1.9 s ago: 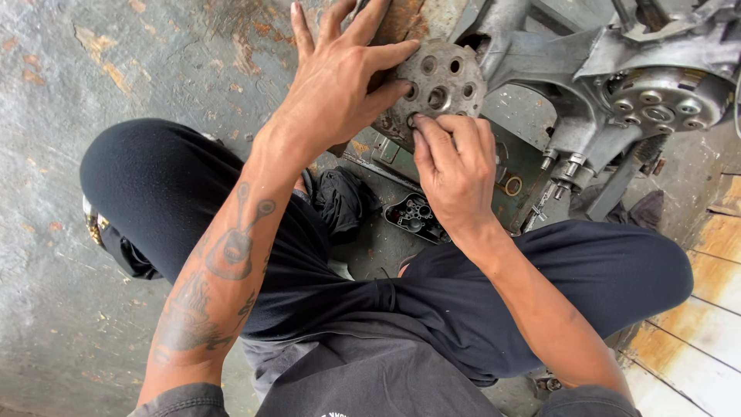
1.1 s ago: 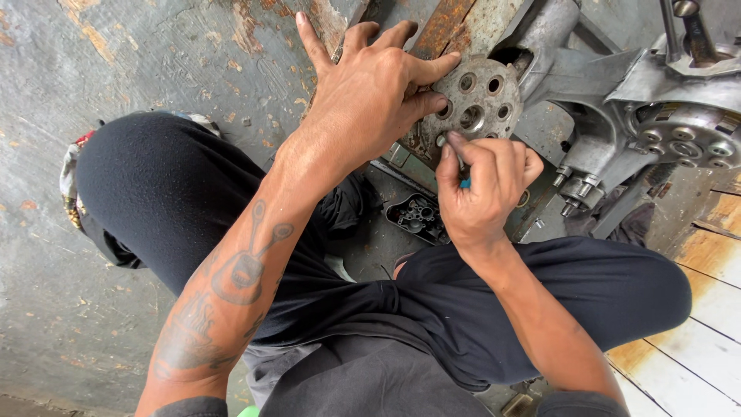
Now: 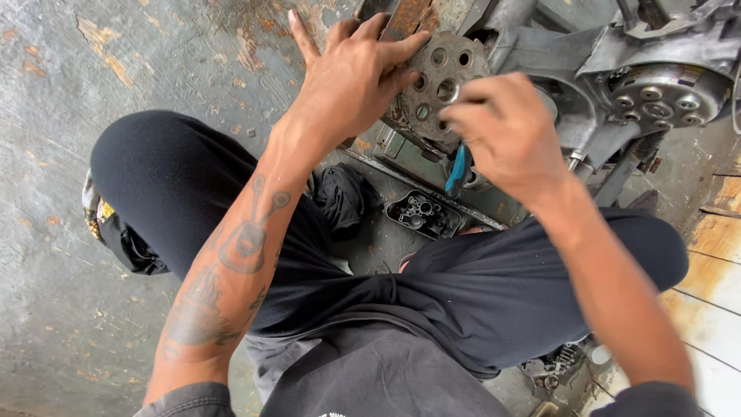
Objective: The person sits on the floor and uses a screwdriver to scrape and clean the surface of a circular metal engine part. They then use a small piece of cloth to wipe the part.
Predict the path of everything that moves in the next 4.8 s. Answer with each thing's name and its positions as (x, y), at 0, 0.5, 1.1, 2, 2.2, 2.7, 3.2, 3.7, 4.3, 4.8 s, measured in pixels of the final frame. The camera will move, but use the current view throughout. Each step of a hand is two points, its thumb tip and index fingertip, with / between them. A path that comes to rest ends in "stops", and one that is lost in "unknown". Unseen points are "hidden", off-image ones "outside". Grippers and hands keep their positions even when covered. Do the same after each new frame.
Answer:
round metal clutch plate with holes: (447, 90) (448, 91) (457, 86) (451, 92) (449, 88) (446, 80) (443, 78) (444, 75) (444, 83) (444, 85)
small metal pin tool: (460, 111) (501, 107) (505, 121) (485, 132) (476, 133) (423, 98) (423, 97) (420, 93) (458, 99) (490, 103)
left hand: (413, 74)/(427, 38) (424, 156)/(429, 27) (430, 143)/(450, 23) (417, 142)/(467, 39) (416, 141)/(454, 31) (403, 138)/(422, 25) (403, 137)/(419, 26) (394, 95)/(422, 30) (399, 96)/(421, 28) (424, 130)/(433, 28)
right hand: (449, 113)/(447, 114) (497, 122)/(484, 118) (502, 126)/(493, 117) (489, 130)/(477, 128) (477, 133)/(465, 134) (432, 105)/(428, 96) (428, 101)/(423, 98) (427, 97)/(420, 92) (441, 97)/(421, 100) (492, 108)/(484, 99)

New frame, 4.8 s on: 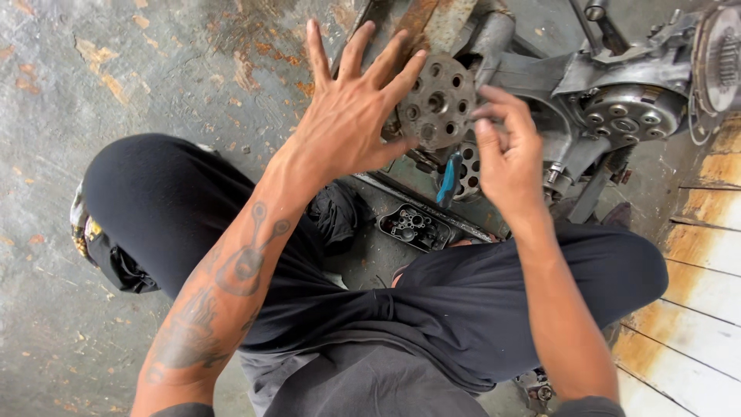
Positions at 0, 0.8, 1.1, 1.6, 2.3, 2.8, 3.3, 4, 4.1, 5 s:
round metal clutch plate with holes: (437, 102) (448, 114) (441, 118) (434, 111) (429, 105) (430, 110) (434, 115) (442, 116) (442, 116) (426, 116)
small metal pin tool: (478, 118) (492, 133) (476, 140) (426, 122) (408, 113) (442, 114) (478, 116) (477, 138) (474, 141) (412, 108)
left hand: (420, 143)/(425, 52) (421, 173)/(482, 81) (415, 176)/(476, 84) (395, 152)/(413, 62) (397, 149)/(413, 65) (397, 151)/(414, 67) (402, 161)/(418, 59) (412, 161)/(464, 67) (412, 163)/(466, 66) (389, 158)/(409, 68)
right hand: (480, 122)/(472, 114) (493, 132)/(485, 123) (475, 140)/(466, 135) (431, 126)/(430, 114) (411, 112)/(409, 107) (426, 117)/(409, 117) (482, 118)/(473, 110) (485, 142)/(472, 135) (480, 144)/(469, 136) (418, 112)/(417, 103)

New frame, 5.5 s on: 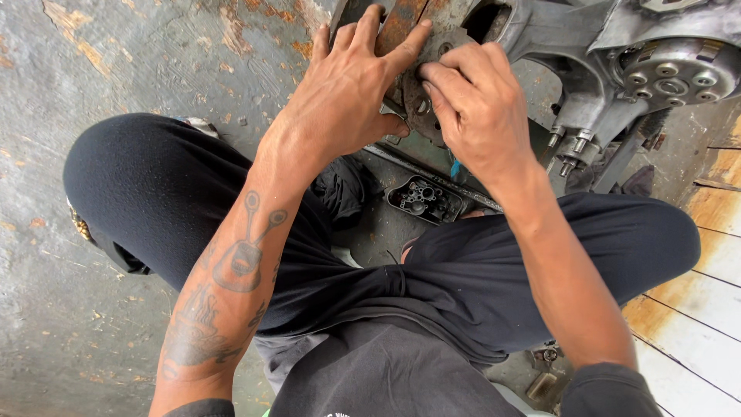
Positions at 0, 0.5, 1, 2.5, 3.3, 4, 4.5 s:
round metal clutch plate with holes: (438, 86) (447, 89) (455, 89) (447, 88) (443, 84) (451, 86) (458, 86)
small metal pin tool: (421, 80) (463, 87) (501, 93) (455, 67) (431, 66) (472, 63) (507, 100)
left hand: (398, 130)/(426, 22) (398, 128)/(426, 21) (429, 150)/(465, 20) (410, 131)/(434, 21) (405, 129)/(433, 22) (409, 127)/(433, 18) (449, 164)/(474, 42)
right hand: (425, 75)/(426, 70) (466, 74)/(439, 80) (508, 100)/(497, 90) (463, 74)/(459, 58) (435, 62)/(431, 52) (480, 61)/(471, 58) (509, 105)/(495, 97)

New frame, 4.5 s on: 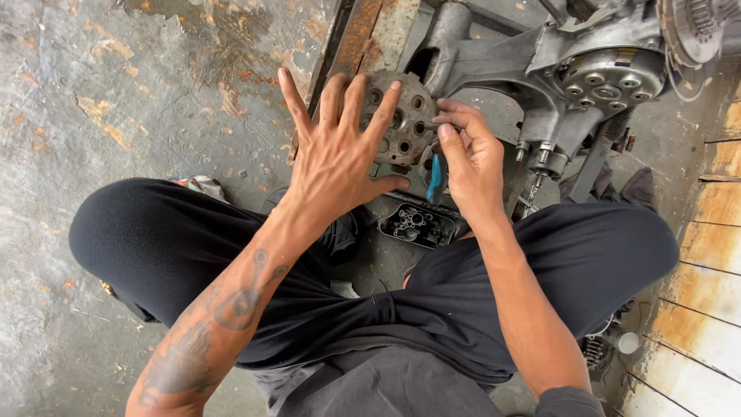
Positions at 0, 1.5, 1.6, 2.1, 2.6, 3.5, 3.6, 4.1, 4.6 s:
round metal clutch plate with holes: (396, 118) (385, 123) (384, 124) (388, 126) (393, 125) (397, 127) (396, 131) (389, 131) (386, 131)
small metal pin tool: (441, 124) (381, 97) (376, 99) (378, 107) (414, 99) (435, 138) (430, 143) (413, 107) (389, 104)
left hand: (406, 185)/(397, 81) (370, 174)/(361, 77) (370, 174)/(361, 77) (368, 172)/(363, 78) (373, 171)/(365, 73) (382, 177)/(421, 89) (379, 185)/(421, 96) (366, 185)/(373, 81) (367, 181)/(370, 83)
right hand: (442, 127)/(432, 123) (388, 98)/(384, 86) (382, 99)/(380, 92) (382, 104)/(377, 99) (420, 100)/(414, 94) (443, 138)/(431, 138) (434, 147)/(426, 145) (419, 114)/(415, 103) (395, 104)/(391, 99)

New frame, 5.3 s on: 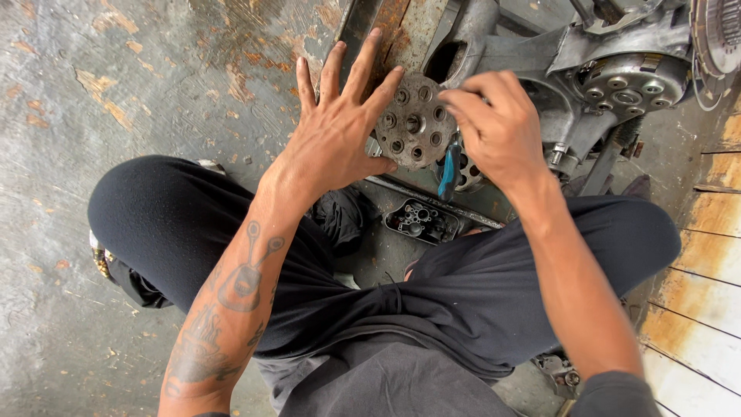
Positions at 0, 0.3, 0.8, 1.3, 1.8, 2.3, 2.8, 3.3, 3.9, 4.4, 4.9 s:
small metal pin tool: (445, 103) (462, 119) (458, 133) (446, 103) (437, 101) (439, 110) (438, 101) (432, 104) (432, 102) (433, 103) (431, 108)
left hand: (390, 170)/(399, 68) (414, 191)/(427, 76) (403, 174)/(451, 81) (391, 180)/(405, 76) (393, 177)/(404, 76) (397, 177)/(407, 75) stops
right hand: (447, 102)/(447, 96) (465, 126)/(456, 118) (463, 135)/(452, 127) (455, 111)/(450, 99) (444, 104)/(437, 97) (444, 110)/(439, 106) (443, 98)/(438, 94) (438, 101)/(437, 99) (437, 100)/(434, 98) (438, 107)/(442, 117) (434, 110)/(430, 113)

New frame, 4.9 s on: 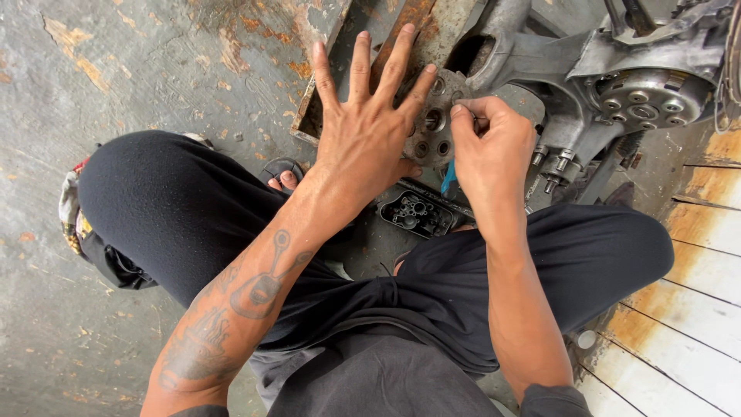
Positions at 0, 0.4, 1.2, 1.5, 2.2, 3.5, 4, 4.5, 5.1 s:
round metal clutch plate with holes: (433, 119) (437, 117) (437, 120) (438, 120) (438, 119) (449, 123) (450, 122) (449, 123) (443, 123)
small metal pin tool: (456, 104) (471, 98) (455, 104) (473, 106) (463, 103) (477, 151) (482, 146) (474, 147) (497, 129)
left hand: (416, 173)/(436, 64) (414, 174)/(438, 65) (413, 177)/(441, 67) (414, 177)/(440, 66) (415, 181)/(442, 65) (419, 187)/(463, 71) (418, 184)/(418, 23) (419, 179)/(471, 66) (433, 181)/(458, 67)
right hand: (460, 108)/(454, 110) (476, 101)/(475, 94) (465, 104)/(458, 98) (475, 103)/(476, 98) (464, 97)/(465, 96) (484, 150)/(476, 146) (490, 146)/(480, 147) (481, 144)/(471, 145) (499, 128)/(489, 128)

